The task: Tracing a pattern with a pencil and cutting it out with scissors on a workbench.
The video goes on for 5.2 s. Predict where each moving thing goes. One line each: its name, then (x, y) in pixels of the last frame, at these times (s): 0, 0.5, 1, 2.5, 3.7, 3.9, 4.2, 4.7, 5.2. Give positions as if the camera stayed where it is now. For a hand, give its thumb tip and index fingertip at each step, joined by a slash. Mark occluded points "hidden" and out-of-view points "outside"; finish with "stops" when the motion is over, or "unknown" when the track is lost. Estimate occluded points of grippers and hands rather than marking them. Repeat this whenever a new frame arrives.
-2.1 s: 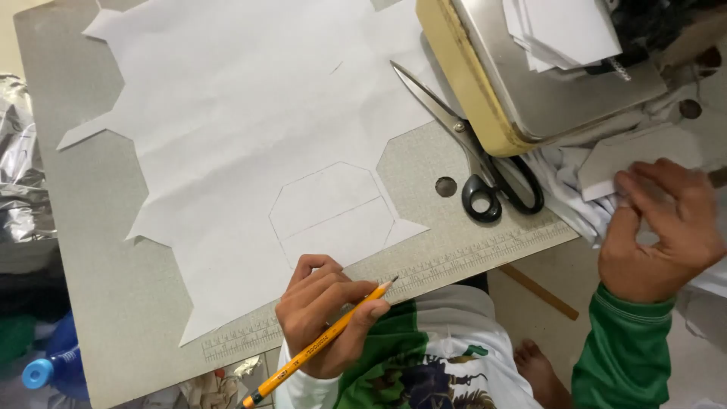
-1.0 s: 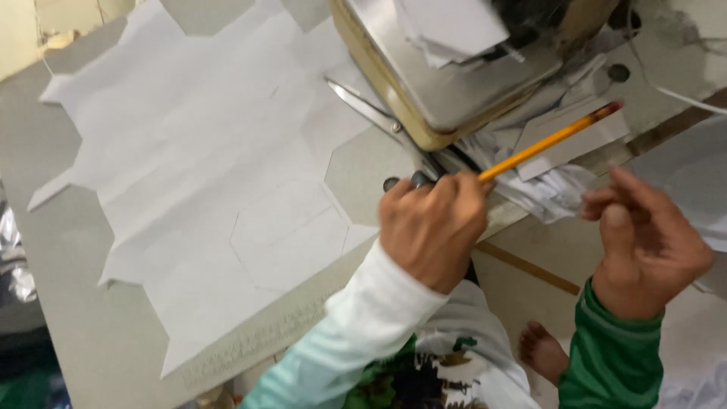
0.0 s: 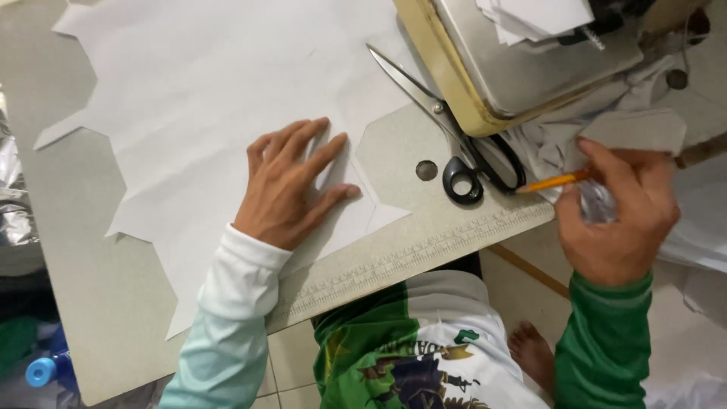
yellow pencil: (582, 175) (609, 171) (590, 107) (559, 121) (559, 121) (559, 121) (559, 121) (559, 121) hidden
black-handled scissors: (441, 111) (441, 111) (441, 111) (431, 164) (475, 267) (520, 308) (503, 312) (530, 323) (472, 283)
large white sheet with cut-out edges: (233, 131) (232, 119) (231, 118) (225, 153) (205, 173) (200, 174) (201, 176) (201, 179) (207, 181)
left hand: (358, 192)/(342, 141) (352, 190)/(343, 149) (350, 188)/(343, 148) (305, 206)/(275, 150) (322, 284)/(347, 171) (356, 277)/(347, 167) (355, 294)/(342, 184) (351, 322)/(338, 191) (350, 301)/(344, 202)
right hand: (579, 190)/(585, 142) (598, 161)/(602, 161) (601, 127)/(567, 115) (455, 240)/(452, 163) (510, 338)/(492, 267) (561, 356)/(525, 299) (551, 357)/(523, 318) (571, 369)/(544, 321) (544, 317)/(489, 291)

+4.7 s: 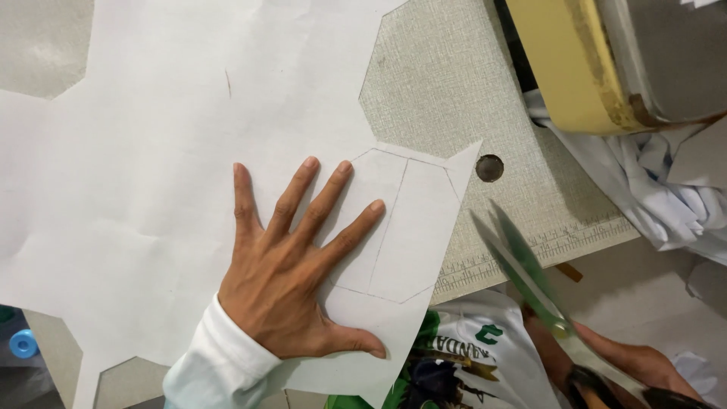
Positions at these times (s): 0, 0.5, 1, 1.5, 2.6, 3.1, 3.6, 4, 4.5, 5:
black-handled scissors: (559, 327) (530, 313) (509, 303) (507, 300) (510, 303) (512, 306) (512, 305) (512, 306) (510, 304) (532, 319)
large white sheet with cut-out edges: (193, 170) (202, 172) (209, 173) (212, 172) (226, 173) (231, 174) (234, 172) (235, 173) (229, 181) (219, 161)
left hand: (390, 365)/(381, 203) (387, 335)/(387, 217) (391, 338)/(389, 221) (391, 340)/(387, 221) (395, 343)/(392, 224) (397, 343)/(392, 226) (398, 345)/(393, 226) (399, 346)/(394, 227) (387, 336)/(376, 222) (301, 301)/(326, 205)
right hand: (597, 377)/(569, 322) (621, 368)/(538, 313) (527, 388)/(523, 309) (515, 394)/(522, 305) (531, 391)/(536, 320) (531, 384)/(532, 316) (528, 389)/(529, 321) (531, 397)/(528, 321) (536, 396)/(532, 316) (582, 408)/(560, 324)

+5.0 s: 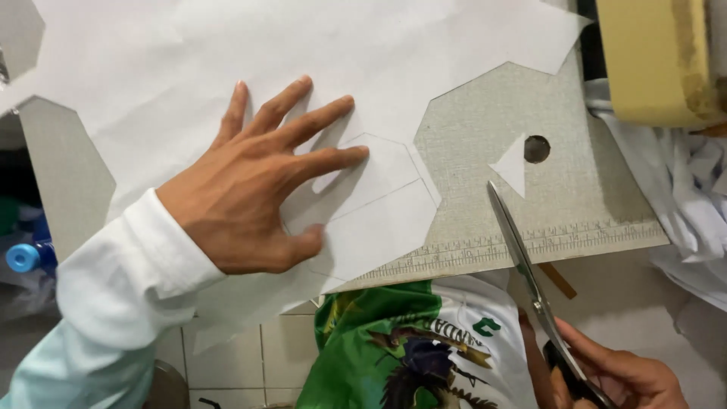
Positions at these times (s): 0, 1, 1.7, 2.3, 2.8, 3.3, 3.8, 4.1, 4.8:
black-handled scissors: (540, 307) (565, 333) (555, 336) (522, 347) (497, 309) stops
large white sheet with cut-out edges: (273, 80) (262, 90) (273, 82) (277, 82) (274, 88) (282, 85) (285, 88) stops
left hand: (325, 242)/(368, 150) (359, 284)/(370, 137) (370, 298)/(375, 141) (365, 288)/(380, 152) (366, 294)/(378, 152) (362, 286)/(380, 151) stops
right hand: (573, 399)/(562, 320) (599, 373)/(586, 352) (601, 363)/(574, 357) (547, 351)/(537, 374) (539, 383)/(515, 313) (537, 378)/(512, 312) (542, 372)/(514, 314) (530, 381)/(514, 315) (512, 386)/(514, 314)

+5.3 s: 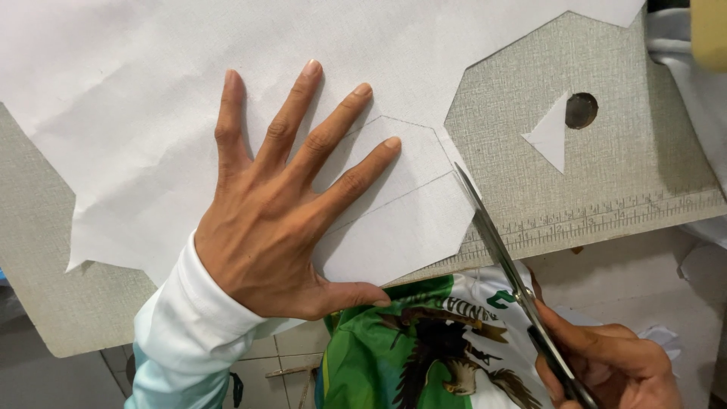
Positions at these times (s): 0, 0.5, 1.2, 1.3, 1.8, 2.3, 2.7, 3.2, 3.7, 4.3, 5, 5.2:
black-handled scissors: (524, 295) (524, 298) (530, 307) (531, 308) (531, 309) (521, 304) (521, 305) (520, 300) (514, 296) (519, 304) (491, 340) (544, 326)
large white sheet with cut-out edges: (268, 68) (274, 70) (280, 74) (283, 73) (286, 77) (292, 78) (297, 78) (300, 79) (300, 83) (313, 91) (265, 139) (263, 143)
left hand: (395, 317)/(400, 143) (397, 319)/(401, 143) (396, 320)/(405, 147) (397, 320)/(405, 148) (399, 320)/(407, 151) (404, 324)/(410, 157) (405, 324)/(412, 158) (407, 326)/(413, 160) (405, 323)/(414, 164) (340, 333)/(399, 184) (259, 326)/(282, 299) (275, 322)/(279, 292)
right hand: (534, 389)/(541, 300) (611, 381)/(547, 307) (561, 384)/(554, 312) (553, 392)/(551, 316) (596, 382)/(554, 322) (580, 391)/(550, 320) (585, 394)/(548, 318) (618, 395)/(535, 315) (604, 398)/(536, 314) (560, 407)/(537, 311) (544, 394)/(512, 325) (590, 378)/(559, 327)

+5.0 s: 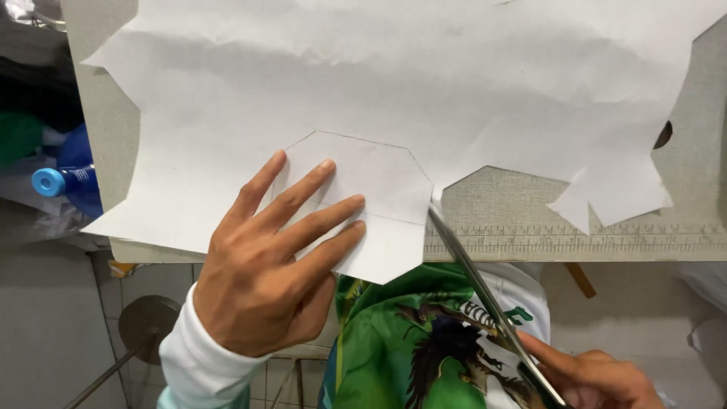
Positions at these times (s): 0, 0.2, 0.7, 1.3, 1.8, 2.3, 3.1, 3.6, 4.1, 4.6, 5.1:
black-handled scissors: (513, 341) (557, 348) (533, 317) (521, 310) (525, 305) (520, 302) (522, 305) (523, 310) (521, 303) stops
large white sheet with cut-out edges: (386, 85) (384, 88) (373, 91) (374, 91) (377, 94) (379, 95) (382, 97) (384, 98) (389, 98) (390, 101) (393, 103)
left hand: (335, 254)/(361, 234) (349, 254)/(359, 228) (355, 265)/(379, 253) (351, 264)/(382, 249) (358, 261)/(387, 250) (362, 262)/(388, 249) (366, 263)/(391, 250) (367, 258)/(393, 251) (374, 260)/(399, 254) (379, 260)/(399, 255) (383, 263)/(402, 256)
right hand: (560, 399)/(536, 331) (596, 406)/(572, 351) (612, 393)/(569, 327) (612, 374)/(548, 314) (595, 382)/(562, 321) (615, 366)/(544, 310) (619, 373)/(549, 315) (611, 377)/(552, 319) (566, 397)/(552, 307) (611, 376)/(550, 310) (590, 382)/(550, 303)

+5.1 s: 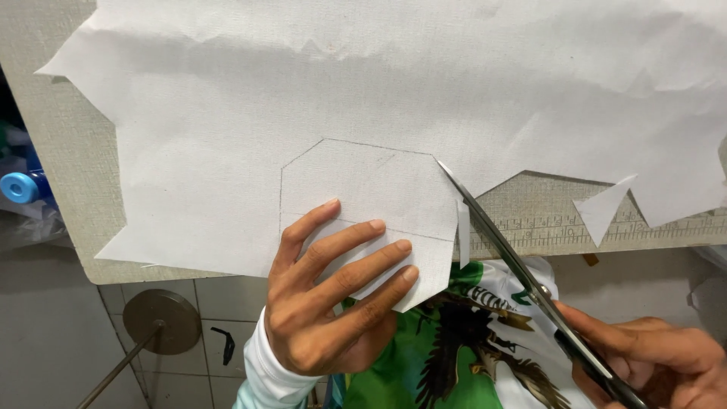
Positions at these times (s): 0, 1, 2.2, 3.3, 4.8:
black-handled scissors: (541, 297) (538, 293) (644, 252) (580, 317) (577, 282)
large white sheet with cut-out edges: (392, 95) (396, 97) (449, 21) (401, 54) (375, 82)
left hand: (392, 285)/(414, 276) (395, 291)/(415, 279) (370, 206)/(371, 120) (389, 247)/(375, 127) (389, 239)/(374, 126)
right hand: (623, 389)/(570, 297) (623, 377)/(566, 294) (670, 324)/(652, 301) (680, 384)/(613, 319) (618, 297)/(646, 324)

